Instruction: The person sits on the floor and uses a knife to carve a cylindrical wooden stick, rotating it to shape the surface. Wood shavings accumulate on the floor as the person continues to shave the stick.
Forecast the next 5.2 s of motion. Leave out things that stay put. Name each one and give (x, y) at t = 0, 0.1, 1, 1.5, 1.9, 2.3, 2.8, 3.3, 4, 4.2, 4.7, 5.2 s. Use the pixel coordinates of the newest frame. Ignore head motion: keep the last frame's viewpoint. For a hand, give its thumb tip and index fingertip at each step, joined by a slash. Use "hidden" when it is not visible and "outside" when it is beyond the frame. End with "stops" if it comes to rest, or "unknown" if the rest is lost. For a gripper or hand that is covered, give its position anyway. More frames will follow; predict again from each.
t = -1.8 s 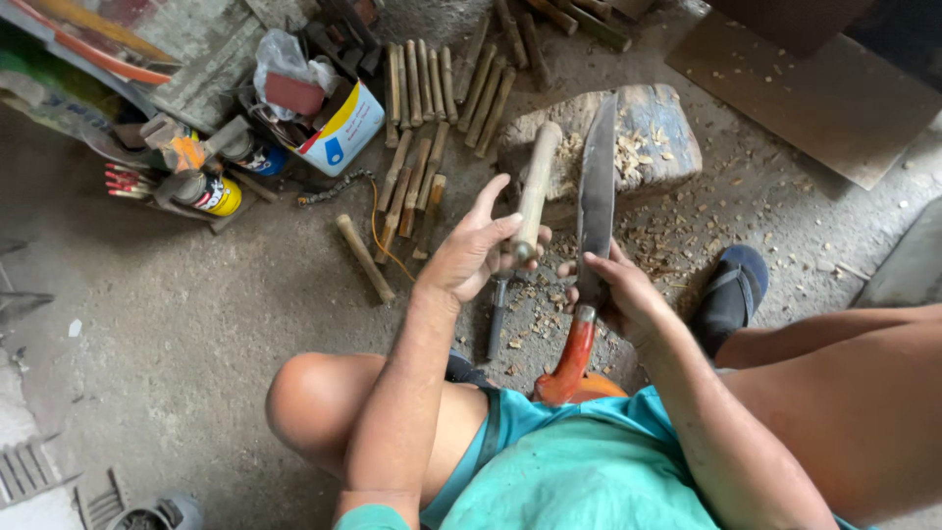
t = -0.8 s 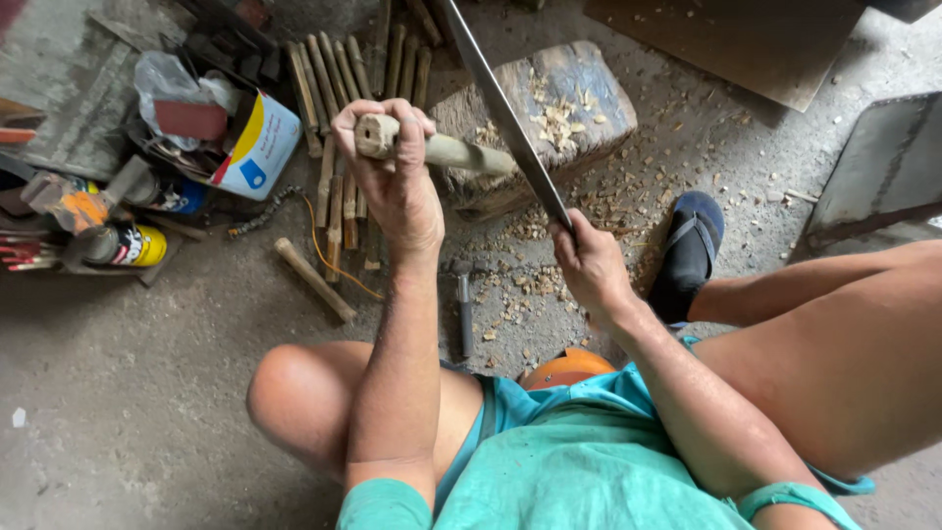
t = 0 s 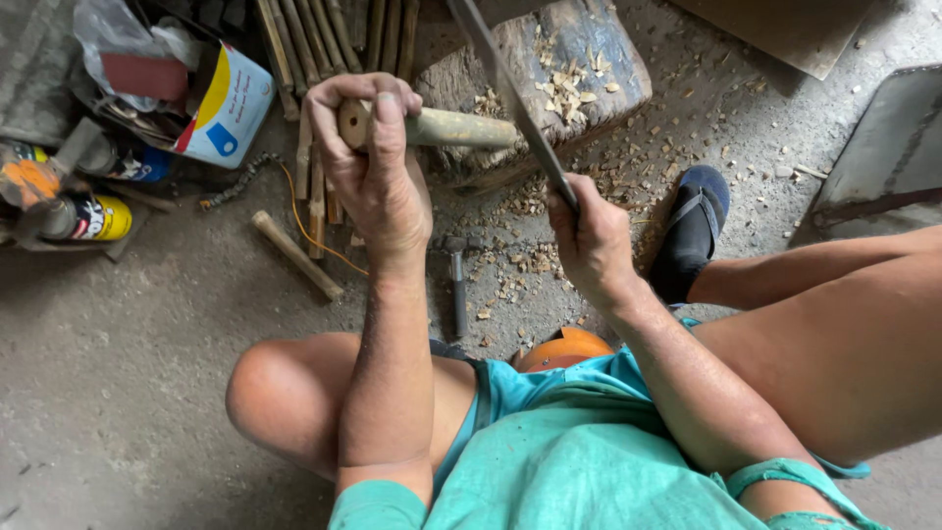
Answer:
pale cylindrical wooden stick: (428, 127) (427, 130) (417, 126) (416, 129) (412, 132) (403, 138) (397, 142) (392, 151) (386, 136) (395, 144) (387, 138) (383, 142)
large knife with red-orange handle: (539, 144) (543, 149) (544, 144) (535, 150) (525, 155) (531, 154) (524, 157) (531, 159) (536, 147) (528, 156) stops
left hand: (391, 107)/(376, 104) (388, 110)/(370, 103) (376, 102)/(364, 97) (368, 102)/(362, 107) (366, 107)/(357, 107) (354, 111)/(350, 117) (355, 125)/(349, 128) (349, 123)/(345, 128) (335, 124)/(307, 109) (342, 110)/(329, 118) (339, 113)/(330, 122) (341, 115)/(325, 116)
right hand: (554, 199)/(553, 192) (559, 204)/(559, 194) (558, 200)/(560, 194) (545, 195)/(549, 191) (536, 195)/(543, 191) (542, 194)/(542, 192) (534, 190)/(546, 191) (547, 197)/(553, 199) (549, 188)/(553, 194) (544, 202)/(546, 198) (540, 203)/(540, 196) (535, 185)/(544, 186)

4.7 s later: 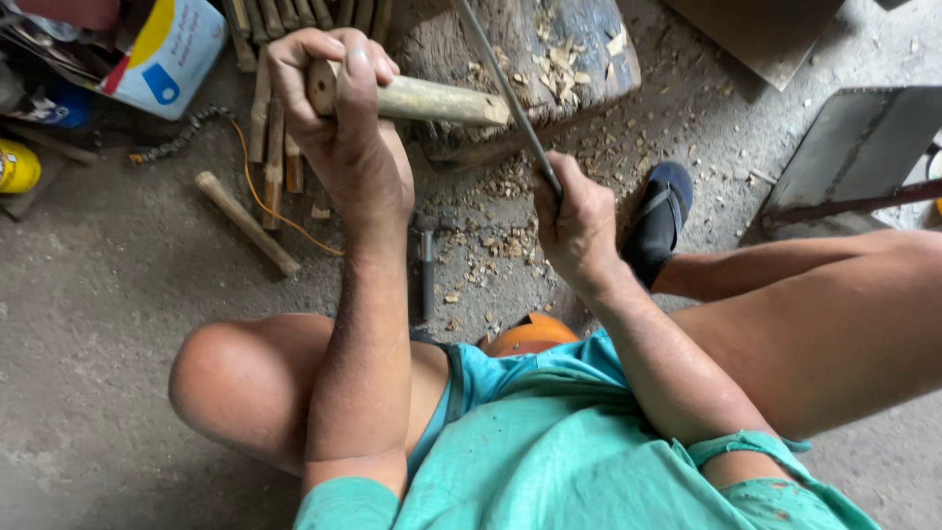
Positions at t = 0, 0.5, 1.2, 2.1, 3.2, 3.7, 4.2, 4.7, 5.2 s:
large knife with red-orange handle: (530, 137) (523, 132) (521, 136) (532, 118) (530, 137) (517, 132) (529, 127) (528, 138) (533, 124)
left hand: (360, 65)/(346, 74) (364, 66)/(343, 66) (366, 68)/(350, 77) (357, 56)/(342, 67) (356, 69)/(329, 67) (378, 75)/(340, 69) (370, 82)/(334, 72) (372, 71)/(337, 68) (370, 70)/(332, 66)
right hand: (544, 184)/(545, 177) (533, 167)/(542, 168) (532, 172)/(539, 176) (545, 154)/(545, 163) (542, 180)/(541, 172) (525, 167)/(531, 168) (540, 167)/(542, 175) (533, 170)/(541, 172) (538, 159)/(536, 166)

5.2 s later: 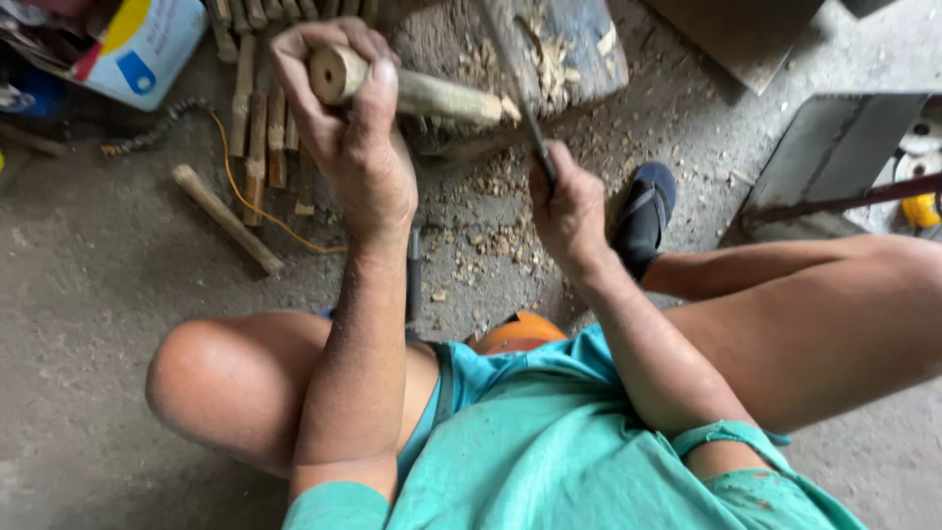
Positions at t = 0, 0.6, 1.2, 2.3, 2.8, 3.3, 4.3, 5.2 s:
pale cylindrical wooden stick: (409, 93) (408, 117) (409, 119) (409, 97) (420, 121) (415, 114) (436, 115) (441, 114)
large knife with red-orange handle: (533, 132) (516, 146) (546, 142) (532, 127) (519, 145) (517, 128) (538, 125) (534, 135)
left hand: (388, 74)/(350, 68) (383, 83)/(355, 88) (386, 97)/(356, 102) (395, 86)/(365, 87) (402, 93)/(371, 94) (399, 86)/(359, 76) (426, 101)/(390, 99) (425, 99)/(386, 96)
right hand: (537, 167)/(535, 174) (526, 187)/(532, 190) (547, 186)/(547, 192) (539, 173)/(539, 177) (528, 191)/(524, 191) (532, 174)/(533, 174) (548, 164)/(546, 167) (541, 166)/(548, 171)

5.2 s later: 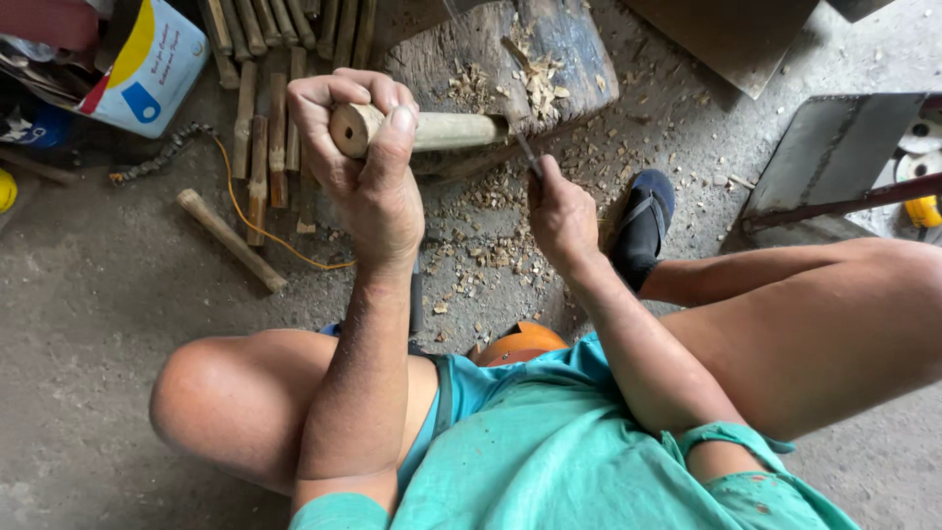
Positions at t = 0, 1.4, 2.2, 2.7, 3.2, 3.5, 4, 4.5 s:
pale cylindrical wooden stick: (419, 131) (395, 117) (388, 123) (379, 127) (381, 125) (381, 116) (383, 134) (373, 132)
large knife with red-orange handle: (523, 141) (500, 150) (498, 149) (503, 148) (509, 150) (512, 140) (507, 150) (490, 152)
left hand: (403, 117)/(364, 116) (352, 90)/(329, 76) (362, 99)/(339, 88) (350, 94)/(327, 84) (346, 95)/(322, 82) (350, 103)/(325, 91) (356, 98)/(328, 94) (348, 86)/(328, 94)
right hand: (531, 172)/(538, 177) (512, 182)/(518, 181) (507, 182)/(516, 183) (520, 183)/(525, 184) (521, 187)/(525, 190) (524, 173)/(522, 180) (522, 191)/(519, 196) (506, 189)/(512, 190)

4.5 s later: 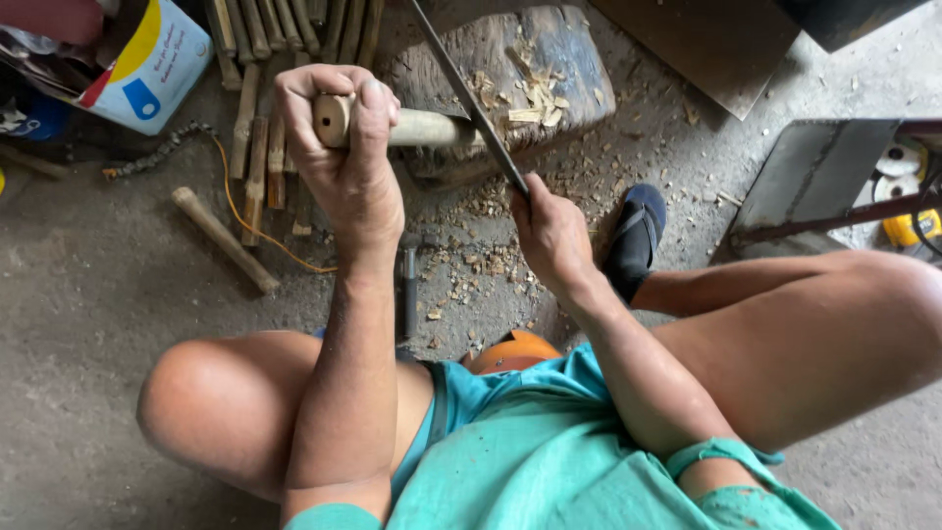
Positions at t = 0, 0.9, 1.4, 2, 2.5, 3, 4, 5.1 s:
pale cylindrical wooden stick: (397, 127) (410, 109) (416, 118) (411, 129) (413, 120) (414, 124) (419, 124) (422, 127)
large knife with red-orange handle: (500, 155) (515, 142) (507, 153) (512, 147) stops
left hand: (376, 80)/(356, 88) (392, 79)/(368, 87) (402, 94)/(379, 98) (399, 100)/(371, 103) (394, 112)/(367, 98) (404, 106)/(379, 95) (426, 119)/(393, 110) (424, 102)/(391, 94)
right hand: (514, 191)/(520, 193) (523, 177)/(532, 177) (522, 190)/(529, 189) (522, 178)/(525, 180) (526, 184)/(531, 192) (521, 190)/(520, 194) (522, 190)/(524, 191) (528, 186)/(536, 191)

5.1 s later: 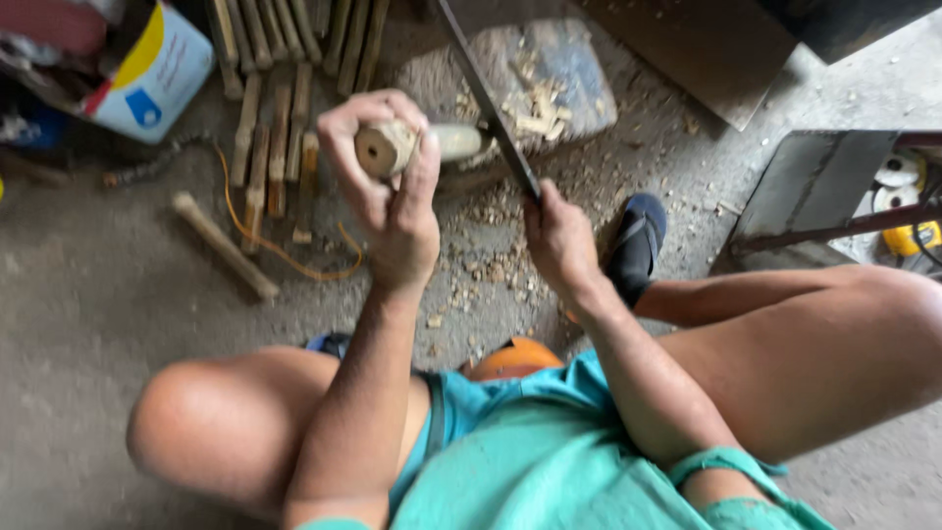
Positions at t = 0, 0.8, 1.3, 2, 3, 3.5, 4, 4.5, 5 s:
large knife with red-orange handle: (517, 163) (516, 144) (528, 165) (524, 155) (533, 149) (509, 157) (519, 152) (528, 162) (539, 157)
left hand: (426, 121)/(392, 112) (410, 119)/(374, 115) (400, 118)/(371, 126) (415, 119)/(386, 129) (416, 112)/(388, 123) (419, 128)/(388, 133) (418, 129)/(382, 125) (398, 130)/(364, 119) (408, 119)/(368, 123)
right hand: (528, 196)/(536, 201) (526, 182)/(536, 181) (529, 201)/(530, 202) (533, 198)/(536, 198) (536, 178)/(535, 183) (519, 191)/(528, 190) (527, 188)/(532, 191) (534, 205)/(539, 205) (540, 206)/(540, 202)

